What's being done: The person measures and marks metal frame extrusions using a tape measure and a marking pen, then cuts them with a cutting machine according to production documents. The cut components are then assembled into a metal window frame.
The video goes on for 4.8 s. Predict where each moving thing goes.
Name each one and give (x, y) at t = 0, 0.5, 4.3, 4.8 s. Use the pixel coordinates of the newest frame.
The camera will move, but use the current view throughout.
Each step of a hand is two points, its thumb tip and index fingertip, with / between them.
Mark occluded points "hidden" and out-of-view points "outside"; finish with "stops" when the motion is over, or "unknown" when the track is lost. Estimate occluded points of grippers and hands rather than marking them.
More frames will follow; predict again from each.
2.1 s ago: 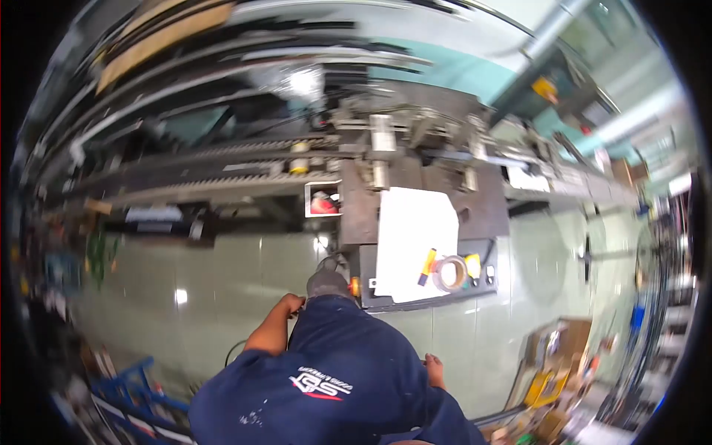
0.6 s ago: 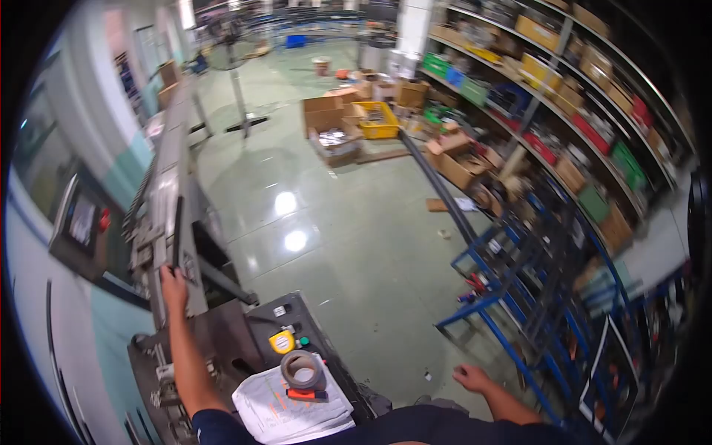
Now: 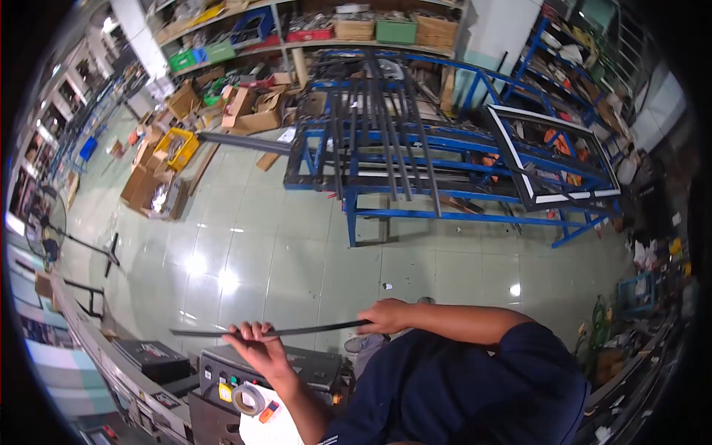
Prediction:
black metal profile strip: (276, 332) (452, 261) hidden (476, 102)
left hand: (223, 337)/(234, 330) (328, 239)/(343, 235) unknown
right hand: (359, 333)/(365, 325) (516, 268)/(510, 271) unknown

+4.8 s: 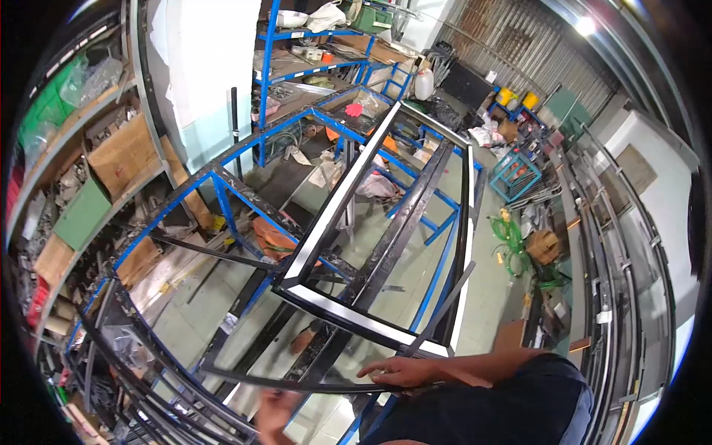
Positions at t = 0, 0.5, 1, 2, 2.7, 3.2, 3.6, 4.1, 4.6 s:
black metal profile strip: (303, 386) (390, 395) (485, 382) (549, 357) (551, 370) (541, 372) (527, 378) (503, 398) (516, 394)
left hand: (285, 388)/(286, 389) (417, 393)/(424, 400) (503, 377)/(501, 365) (561, 348)/(554, 350) (554, 356)/(549, 347) (555, 358)/(545, 368) (548, 367)/(544, 369) (484, 416)/(496, 411) (495, 404)/(501, 408)
right hand: (373, 378)/(363, 379) (449, 380)/(440, 382) (515, 368)/(511, 364) (591, 342)/(596, 335) (563, 381)/(571, 365) (556, 353)/(526, 357) (531, 358)/(515, 354) (531, 350)/(527, 356) (529, 366)/(525, 363)

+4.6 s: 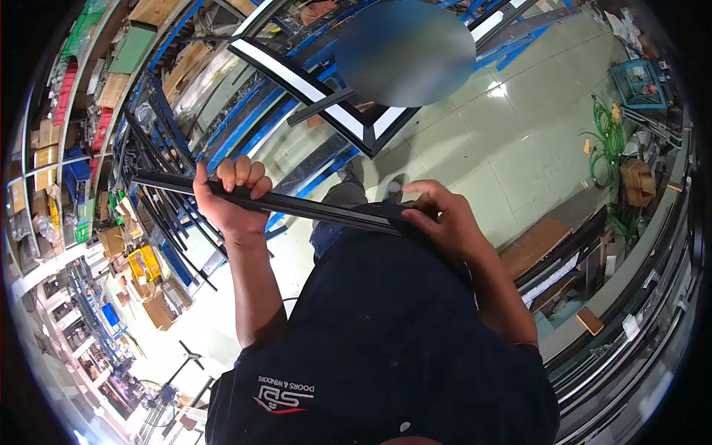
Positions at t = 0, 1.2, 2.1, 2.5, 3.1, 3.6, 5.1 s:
black metal profile strip: (284, 205) (417, 110) (618, 92) (637, 89) hidden hidden outside
left hand: (198, 164)/(226, 190) (358, 19)/(372, 52) (630, 65)/(619, 66) (646, 51)/(645, 55) unknown
right hand: (407, 211)/(405, 202) (471, 174)/(466, 188) (620, 124)/(612, 137) (648, 107)/(644, 114) (641, 49)/(644, 60) unknown

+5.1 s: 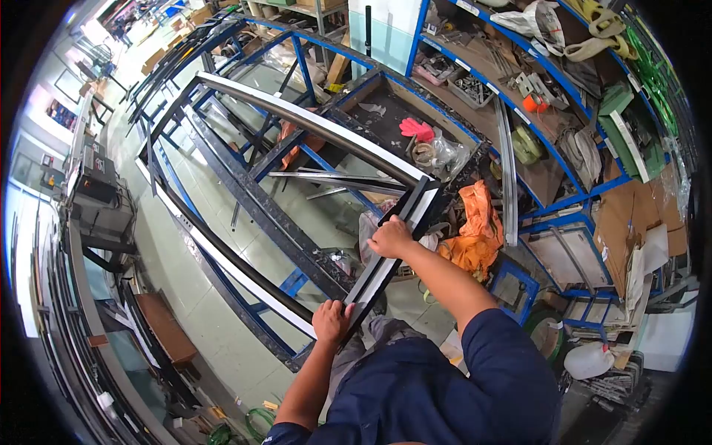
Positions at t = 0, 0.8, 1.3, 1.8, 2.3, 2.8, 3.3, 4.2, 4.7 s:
black metal profile strip: (375, 258) (376, 265) (377, 264) (377, 265) (377, 260) (376, 261) (352, 290) (368, 305) (374, 297)
left hand: (353, 307)/(339, 311) (348, 314)/(335, 316) (349, 314)/(333, 316) (350, 312)/(336, 316) (351, 309)/(337, 317) (346, 306)/(337, 315) (342, 293)/(344, 298) (361, 271)/(354, 262) (372, 256)/(361, 250)
right hand: (369, 243)/(380, 243) (368, 248)/(378, 250) (368, 248)/(379, 249) (368, 246)/(378, 248) (368, 246)/(378, 248) (369, 246)/(378, 248) (363, 245)/(374, 246) (313, 372)/(302, 357) (312, 386)/(293, 366)

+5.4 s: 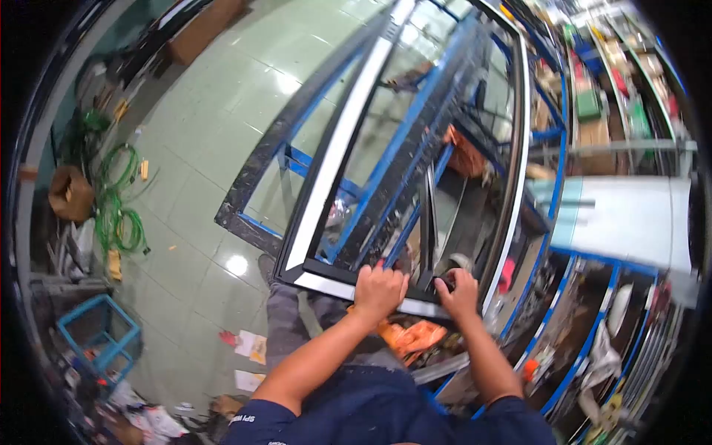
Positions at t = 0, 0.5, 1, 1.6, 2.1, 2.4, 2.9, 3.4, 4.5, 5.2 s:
black metal profile strip: (378, 283) (401, 292) (398, 292) (400, 294) (388, 291) (390, 288) (407, 290) (407, 290) (407, 290) hidden
left hand: (405, 279)/(394, 285) (364, 267)/(349, 273) (361, 267)/(346, 273) (350, 297)/(352, 273) (364, 298)/(350, 275) (391, 310)/(388, 309) (176, 292)/(181, 297) (103, 278)/(104, 281) outside (238, 49)/(235, 48)
right hand: (432, 284)/(446, 279) (435, 317)/(455, 304) (434, 318)/(455, 306) (434, 314)/(456, 306) (431, 314)/(452, 302) (464, 292)/(467, 300) (298, 277)/(315, 268) (305, 233)/(311, 240) outside/(232, 10) (328, 74)/(337, 79)

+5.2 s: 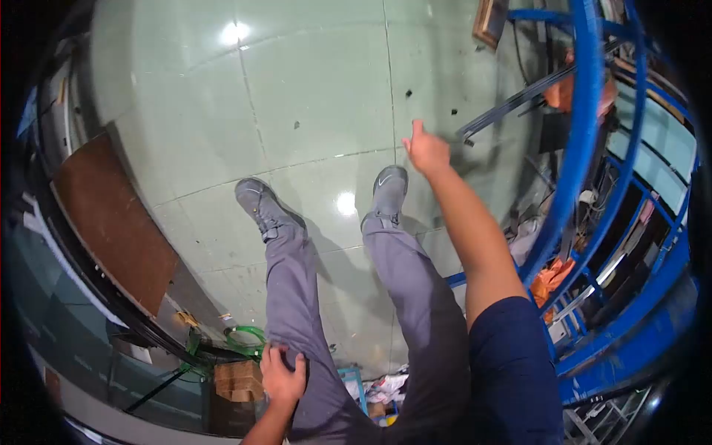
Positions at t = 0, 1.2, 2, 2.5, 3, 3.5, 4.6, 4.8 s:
small black plastic clip: (408, 93) (408, 93) (436, 305) hidden hidden hidden hidden hidden
left hand: (302, 360)/(284, 348) (269, 356)/(259, 347) (274, 353)/(265, 348) (270, 414)/(249, 384) unknown
right hand: (403, 141)/(422, 130) (409, 100)/(420, 102) (352, 146)/(358, 145) outside unknown

